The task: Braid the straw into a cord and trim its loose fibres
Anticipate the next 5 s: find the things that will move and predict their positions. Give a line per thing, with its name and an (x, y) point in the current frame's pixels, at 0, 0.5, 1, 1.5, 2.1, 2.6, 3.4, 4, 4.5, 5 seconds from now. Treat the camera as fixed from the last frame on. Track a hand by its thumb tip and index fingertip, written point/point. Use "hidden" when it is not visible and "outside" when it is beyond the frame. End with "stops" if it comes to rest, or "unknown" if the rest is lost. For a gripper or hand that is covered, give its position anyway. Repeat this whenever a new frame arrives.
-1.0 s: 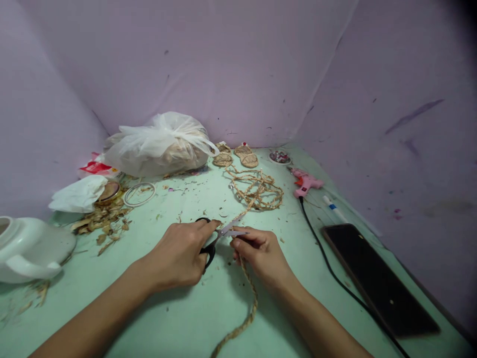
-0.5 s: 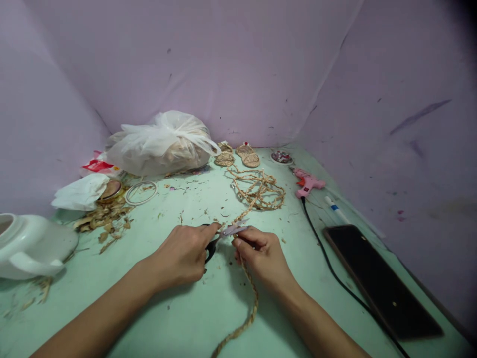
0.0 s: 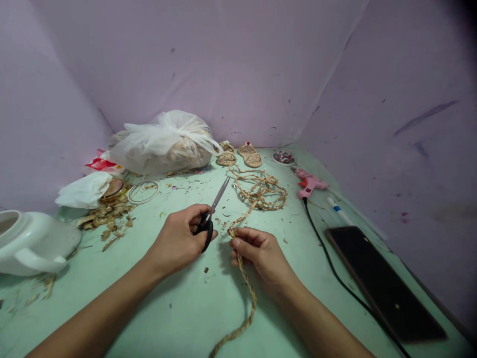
black-handled scissors: (211, 212) (220, 226) (223, 228) (225, 232) (211, 227) (216, 224) (223, 228) (225, 225) stops
braided straw cord: (233, 235) (228, 244) (233, 240) (245, 234) (226, 228) (239, 229) (240, 222) stops
left hand: (215, 233)/(215, 218) (227, 250)/(224, 230) (231, 253)/(227, 232) (231, 260)/(229, 238) (225, 242)/(217, 225) (229, 236)/(220, 225) (213, 243)/(223, 221) (215, 242)/(224, 217) (211, 238)/(223, 221) (214, 238)/(222, 215)
right hand: (230, 242)/(232, 236) (218, 260)/(231, 255) (221, 252)/(234, 246) (262, 194)/(262, 194) (248, 196)/(248, 206) (233, 232)/(234, 231) (238, 227)/(235, 226) (240, 226)/(236, 235) (240, 225)/(233, 223) (240, 223)/(239, 221)

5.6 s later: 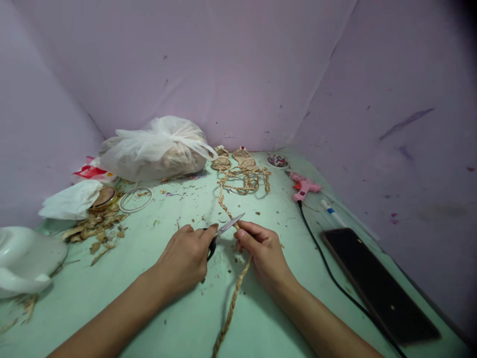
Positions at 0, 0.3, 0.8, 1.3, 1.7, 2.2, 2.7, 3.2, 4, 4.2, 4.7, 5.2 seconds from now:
black-handled scissors: (220, 232) (217, 227) (220, 233) (219, 230) (216, 231) (214, 228) (215, 234) (215, 234) (209, 222) (208, 221) (213, 228) (220, 231)
braided straw cord: (237, 228) (238, 226) (237, 228) (242, 227) (241, 225) (244, 224) (246, 223) (246, 223) (246, 223) (237, 230) (230, 235) (240, 227)
left hand: (202, 247)/(218, 230) (206, 246)/(217, 223) (202, 249)/(219, 229) (204, 245)/(216, 220) (196, 248)/(212, 225) (198, 243)/(212, 221) (195, 253)/(212, 230) (196, 251)/(213, 229) (195, 239)/(207, 222) (196, 238)/(207, 229) (199, 246)/(212, 228) (200, 247)/(218, 224)
right hand: (236, 232)/(232, 226) (236, 230)/(236, 227) (235, 232)/(234, 229) (241, 228)/(243, 229) (241, 228)/(243, 229) (244, 227)/(245, 226) (252, 227)/(248, 232) (252, 228)/(247, 233) (244, 226)/(245, 222) (236, 232)/(234, 226) (230, 240)/(230, 236) (241, 229)/(242, 229)

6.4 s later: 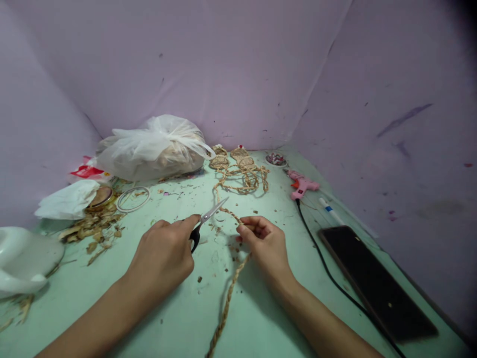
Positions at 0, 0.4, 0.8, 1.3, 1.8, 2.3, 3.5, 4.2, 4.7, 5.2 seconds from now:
black-handled scissors: (203, 220) (209, 227) (210, 226) (207, 223) (208, 222) (215, 230) (214, 236) (211, 229) (209, 233) (206, 224)
braided straw cord: (240, 223) (233, 227) (230, 228) (232, 231) (234, 226) (231, 231) (230, 232) (227, 233) (226, 233) (231, 229)
left hand: (182, 244)/(199, 228) (190, 244)/(206, 234) (192, 243)/(207, 227) (192, 240)/(206, 226) (193, 242)/(208, 223) (197, 247)/(212, 221) (193, 256)/(210, 246) (192, 251)/(209, 220) (184, 255)/(208, 226) (185, 242)/(203, 216)
right hand: (239, 228)/(239, 224) (233, 236)/(231, 228) (230, 230)/(230, 230) (235, 226)/(227, 230) (232, 233)/(234, 227) (231, 235)/(231, 228) (228, 237)/(229, 232) (227, 241)/(222, 228) (226, 240)/(221, 231) (230, 238)/(226, 226)

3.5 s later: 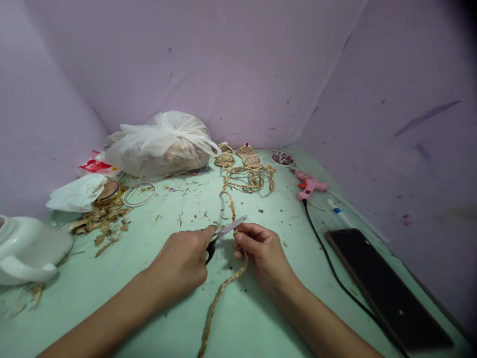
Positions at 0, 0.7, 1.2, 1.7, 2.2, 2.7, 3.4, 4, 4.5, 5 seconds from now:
black-handled scissors: (218, 234) (216, 227) (214, 230) (211, 221) (213, 227) (212, 228) (217, 226) (218, 229) (205, 211) (212, 219)
left hand: (198, 253)/(214, 243) (197, 248)/(214, 217) (189, 251)/(212, 224) (190, 238)/(209, 213) (192, 246)/(210, 217) (186, 249)/(210, 222) (194, 244)/(216, 219) (193, 249)/(213, 219) (190, 232)/(206, 217) (194, 236)/(210, 216)
right hand: (234, 235)/(235, 231) (233, 239)/(228, 226) (232, 238)/(226, 229) (236, 237)/(231, 224) (235, 240)/(226, 228) (235, 243)/(225, 234) (236, 240)/(230, 221) (233, 236)/(231, 226) (238, 233)/(237, 226) (240, 226)/(236, 220)

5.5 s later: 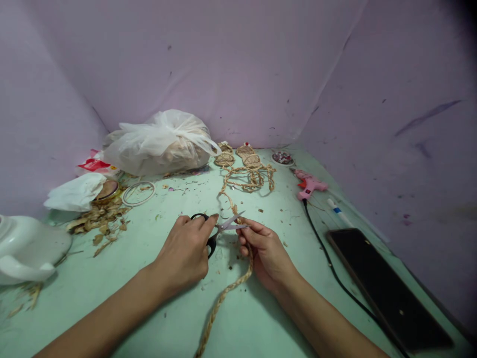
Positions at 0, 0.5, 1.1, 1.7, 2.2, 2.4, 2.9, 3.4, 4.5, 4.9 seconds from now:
black-handled scissors: (220, 228) (217, 227) (213, 222) (214, 226) (215, 230) (215, 231) (213, 226) (215, 231) (214, 227) (213, 221)
left hand: (201, 244)/(219, 219) (197, 244)/(216, 218) (195, 239)/(211, 216) (194, 244)/(213, 223) (193, 249)/(213, 234) (192, 248)/(212, 238) (192, 243)/(212, 221) (190, 246)/(214, 227) (193, 242)/(213, 231) (191, 237)/(210, 222)
right hand: (239, 228)/(235, 222) (239, 226)/(236, 227) (244, 224)/(241, 216) (239, 227)/(235, 224) (236, 232)/(229, 231) (237, 231)/(231, 228) (239, 228)/(237, 226) (239, 233)/(234, 231) (239, 230)/(239, 229) (242, 222)/(235, 223)

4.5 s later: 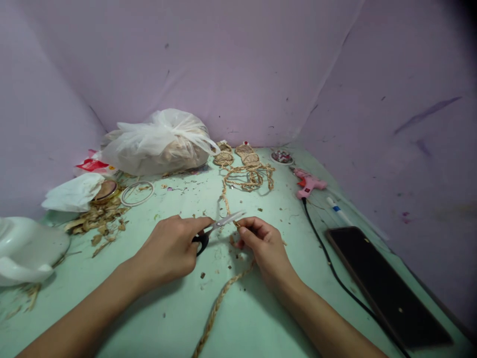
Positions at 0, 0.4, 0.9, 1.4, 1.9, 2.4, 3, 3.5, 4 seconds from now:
left hand: (192, 242)/(212, 231) (190, 237)/(210, 222) (196, 245)/(214, 220) (193, 247)/(212, 225) (190, 242)/(209, 223) (197, 245)/(216, 218) (195, 251)/(213, 220) (198, 240)/(213, 226) (196, 248)/(215, 225)
right hand: (238, 229)/(239, 228) (241, 221)/(234, 222) (244, 225)/(238, 225) (245, 226)/(240, 226) (245, 222)/(242, 223) (236, 227)/(234, 226) (233, 231)/(232, 233) (238, 227)/(236, 226) (234, 230)/(232, 227)

